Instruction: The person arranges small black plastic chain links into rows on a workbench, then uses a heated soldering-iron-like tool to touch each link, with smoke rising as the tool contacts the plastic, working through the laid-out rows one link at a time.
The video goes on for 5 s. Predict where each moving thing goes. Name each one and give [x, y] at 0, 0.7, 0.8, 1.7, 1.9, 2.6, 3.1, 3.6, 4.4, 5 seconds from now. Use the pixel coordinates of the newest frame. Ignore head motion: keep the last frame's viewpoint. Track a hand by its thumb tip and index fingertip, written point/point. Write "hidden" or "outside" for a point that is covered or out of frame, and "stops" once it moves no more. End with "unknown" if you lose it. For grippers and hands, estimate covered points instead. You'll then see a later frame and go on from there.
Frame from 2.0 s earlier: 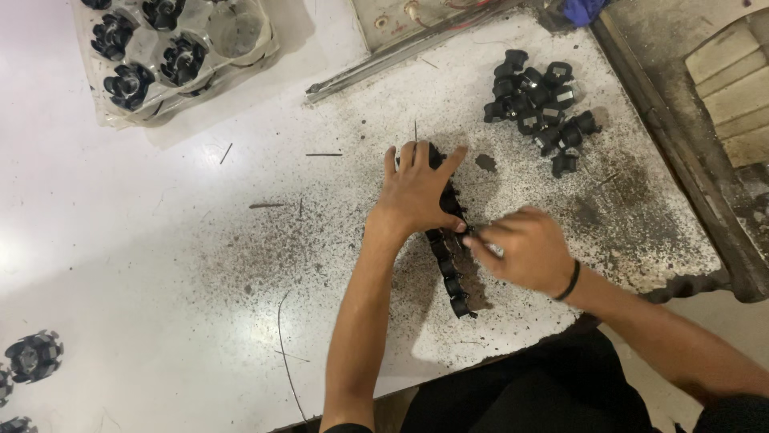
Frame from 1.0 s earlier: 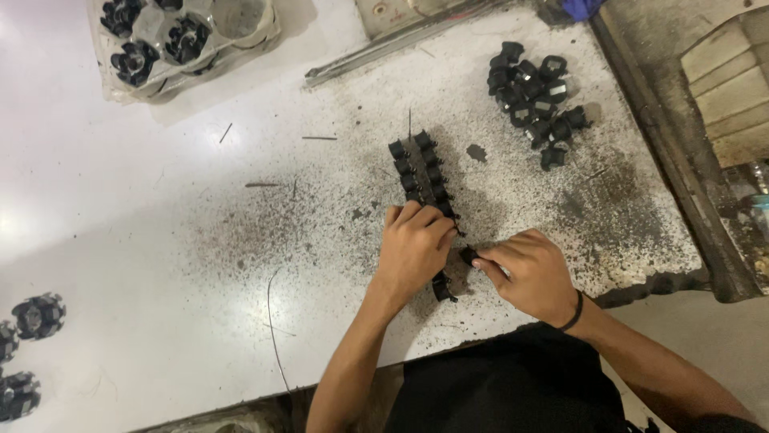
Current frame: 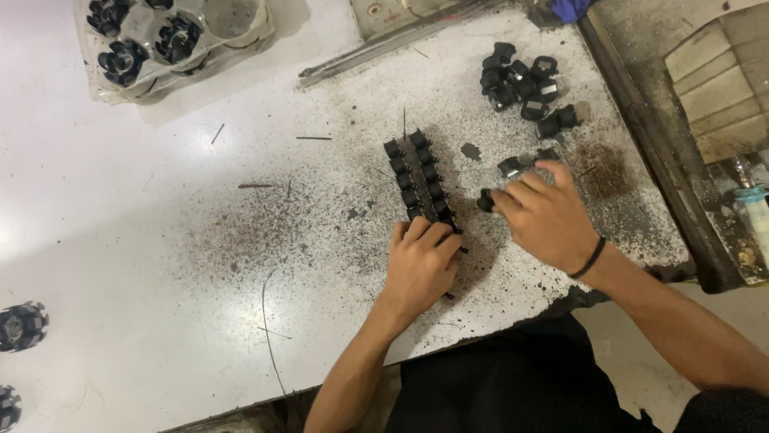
black plastic link: [487, 200] [462, 267] hidden hidden hidden hidden hidden hidden hidden hidden
black plastic link: [511, 167] [462, 187] [487, 201] [469, 288] [473, 281] [472, 279] [464, 284] stops
black plastic link: [547, 156] [547, 156] [547, 156] [547, 156] [547, 156] [547, 156] [465, 146] [448, 135] hidden hidden
left hand: [453, 253]/[458, 244] [452, 256]/[456, 249] [457, 264]/[457, 258] [457, 270]/[460, 265] [455, 274]/[464, 265] [456, 273]/[463, 264] [427, 153]/[427, 146] [418, 141]/[423, 123] [446, 136]/[452, 120] [453, 153]/[464, 126]
right hand: [506, 206]/[500, 197] [469, 198]/[466, 176] [489, 198]/[489, 187] [470, 293]/[477, 289] [478, 287]/[489, 287] [470, 290]/[484, 286] [470, 148]/[470, 141] [503, 116]/[493, 106] [470, 141]/[477, 141] [495, 166]/[489, 144]

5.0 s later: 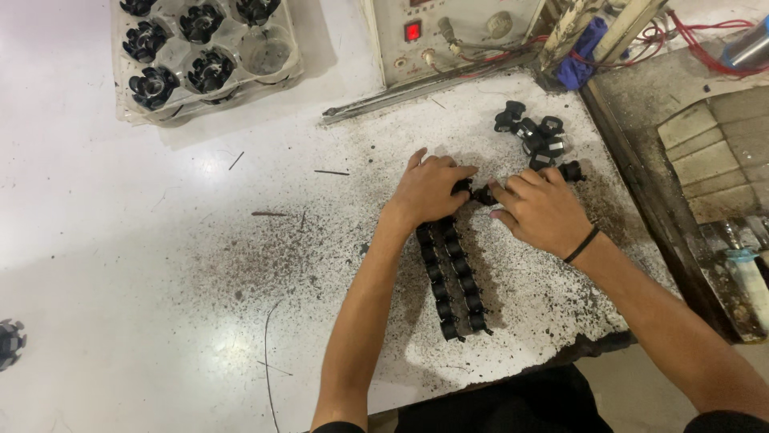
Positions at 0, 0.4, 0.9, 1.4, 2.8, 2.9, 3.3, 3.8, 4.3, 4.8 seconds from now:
black plastic link: hidden hidden [501, 167] [490, 235] [479, 239] stops
black plastic link: hidden hidden hidden hidden [520, 172] [519, 178] [513, 199] [484, 255] stops
black plastic link: hidden hidden hidden hidden hidden hidden hidden [542, 169] [517, 247] [481, 276]
left hand: [463, 196]/[474, 171] [464, 197]/[471, 176] [471, 216]/[478, 176] [469, 216]/[475, 176] [472, 233]/[469, 178] [472, 231]/[470, 175] [476, 253]/[481, 167] [473, 251]/[476, 179] [481, 276]/[485, 180] [476, 274]/[482, 182]
right hand: [503, 211]/[497, 189] [478, 202]/[492, 213] [495, 164]/[498, 161] [499, 239]/[500, 236] [500, 197]/[503, 190] [514, 191]/[508, 177] [523, 223]/[513, 199] [486, 261]/[497, 258] [512, 261]/[522, 241] [503, 249]/[508, 240]

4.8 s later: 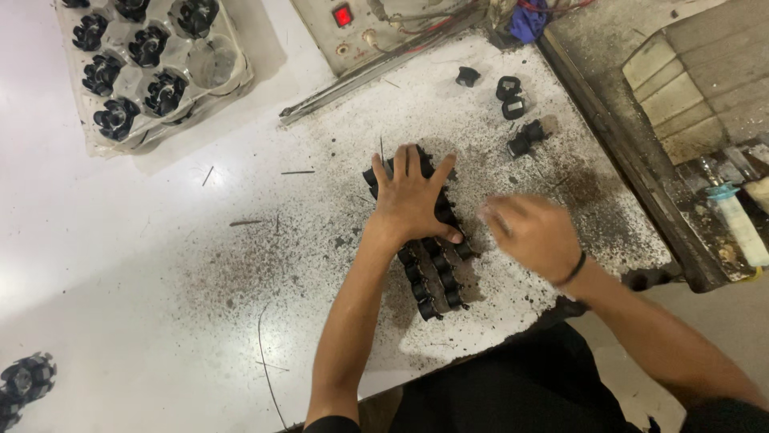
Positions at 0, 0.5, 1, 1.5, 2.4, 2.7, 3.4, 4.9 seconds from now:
black plastic link: [519, 146] [508, 215] [473, 270] stops
black plastic link: [533, 131] [533, 131] [533, 131] [505, 280] [479, 287] stops
black plastic link: [513, 108] [513, 108] [513, 108] [513, 108] [495, 131] [442, 145] hidden hidden
black plastic link: [467, 76] [467, 76] [467, 76] [467, 76] [467, 76] [467, 76] [486, 190] hidden
black plastic link: [508, 88] [508, 88] [508, 88] [508, 88] [508, 88] [508, 88] [508, 88] [483, 189]
left hand: [458, 248]/[452, 155] [465, 254]/[456, 242] [459, 256]/[463, 251] [472, 277]/[474, 269] [423, 171]/[424, 161] [419, 148]/[424, 137] [446, 145]/[449, 133] [471, 214]/[476, 170]
right hand: [483, 218]/[487, 209] [502, 228]/[511, 204] [490, 216]/[504, 210] [512, 290]/[513, 282] [486, 146]/[501, 126] [460, 149]/[448, 138] [484, 200]/[489, 183] [500, 190]/[492, 180]

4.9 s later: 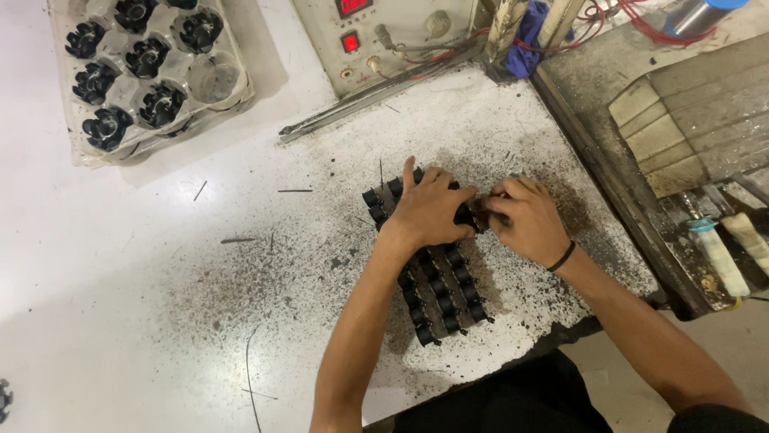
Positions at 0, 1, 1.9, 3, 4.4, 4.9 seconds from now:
soldering iron with cream handle: hidden hidden hidden [757, 192] [767, 217] [657, 228]
thin solder wire: [249, 382] hidden hidden hidden hidden [555, 317]
left hand: [466, 238]/[471, 195] [441, 219]/[426, 169] [270, 315]/[275, 305] [550, 345]/[554, 337] [557, 342]/[561, 332] [552, 324]/[555, 318]
right hand: [494, 216]/[487, 206] [515, 212]/[515, 188] [725, 249]/[725, 242] outside [738, 226]/[759, 221] [689, 204]/[706, 196]

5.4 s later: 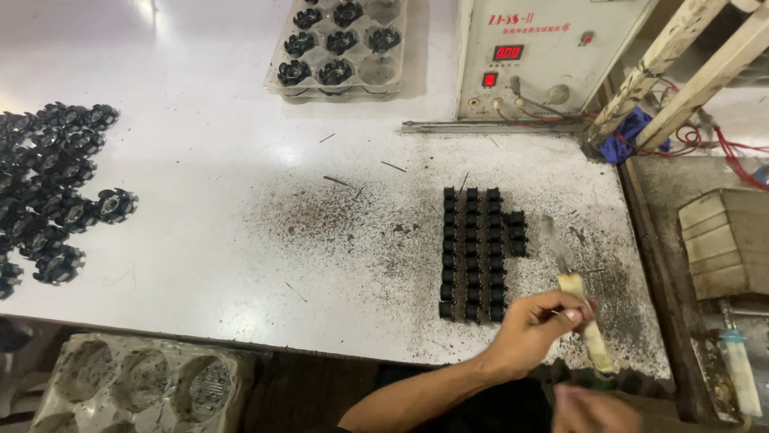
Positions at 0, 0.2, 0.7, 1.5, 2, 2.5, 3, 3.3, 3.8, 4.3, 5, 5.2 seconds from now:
soldering iron with cream handle: [583, 310] [584, 331] [637, 278] [627, 303] [611, 292] [642, 303] [642, 310] [652, 313] [642, 302] [638, 304] [616, 300] [619, 302]
thin solder wire: [558, 313] [538, 314] [490, 318] [414, 324] [420, 328] [398, 319] [385, 326] [388, 307] [373, 318] [375, 322] [407, 319] [410, 325]
black plastic link: [494, 195] [494, 195] [494, 195] [494, 195] [494, 195] [494, 195] [494, 195] [494, 195] [492, 204] [491, 208] [496, 212] [496, 212]
left hand: [575, 320]/[589, 317] [570, 338]/[582, 341] [395, 138]/[402, 106] [510, 252]/[514, 250] [514, 259]/[525, 252] [514, 238]/[522, 231] [517, 242]/[519, 235] [499, 203]/[506, 199] [488, 203]/[485, 194] [490, 215]/[490, 208] [509, 252]/[517, 247] [512, 254]/[520, 250]
right hand: [569, 383]/[577, 370] [591, 367]/[581, 336] [664, 284]/[646, 287] [629, 292]/[627, 292] [603, 284]/[611, 274] [649, 293]/[653, 294] [648, 299]/[644, 299] [662, 307]/[656, 307] [657, 299]/[652, 299] [647, 297]/[640, 297] [621, 289]/[624, 288] [623, 286]/[625, 288]

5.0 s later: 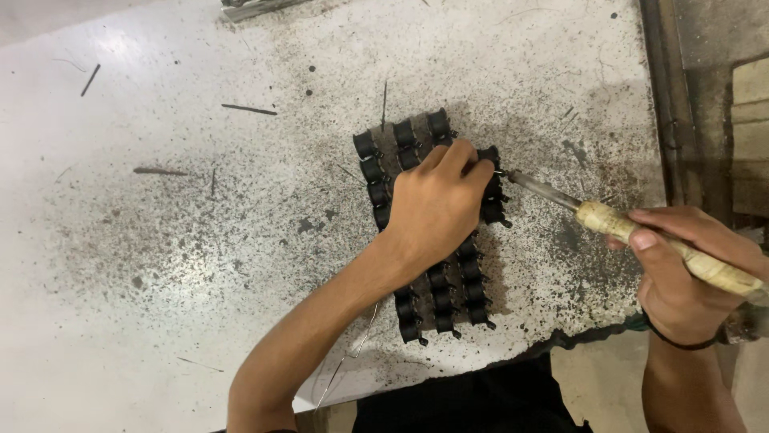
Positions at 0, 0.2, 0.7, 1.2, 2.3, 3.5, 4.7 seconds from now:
soldering iron with cream handle: [627, 232] [630, 231] [648, 231] [632, 264] [632, 229] [641, 291] [614, 406]
thin solder wire: [356, 339] [362, 341] [368, 354] [359, 355] [368, 355] [370, 374] [383, 387]
left hand: [470, 182]/[480, 174] [474, 184]/[485, 175] [455, 184]/[473, 169] [472, 208]/[484, 195] [470, 184]/[486, 169] [487, 239]/[500, 229] [471, 347]/[480, 321]
right hand: [641, 226]/[641, 217] [642, 217]/[642, 214] [664, 222]/[661, 219] [645, 262]/[651, 257] [648, 221]/[648, 218] [640, 283]/[651, 277] [610, 404]/[625, 384]

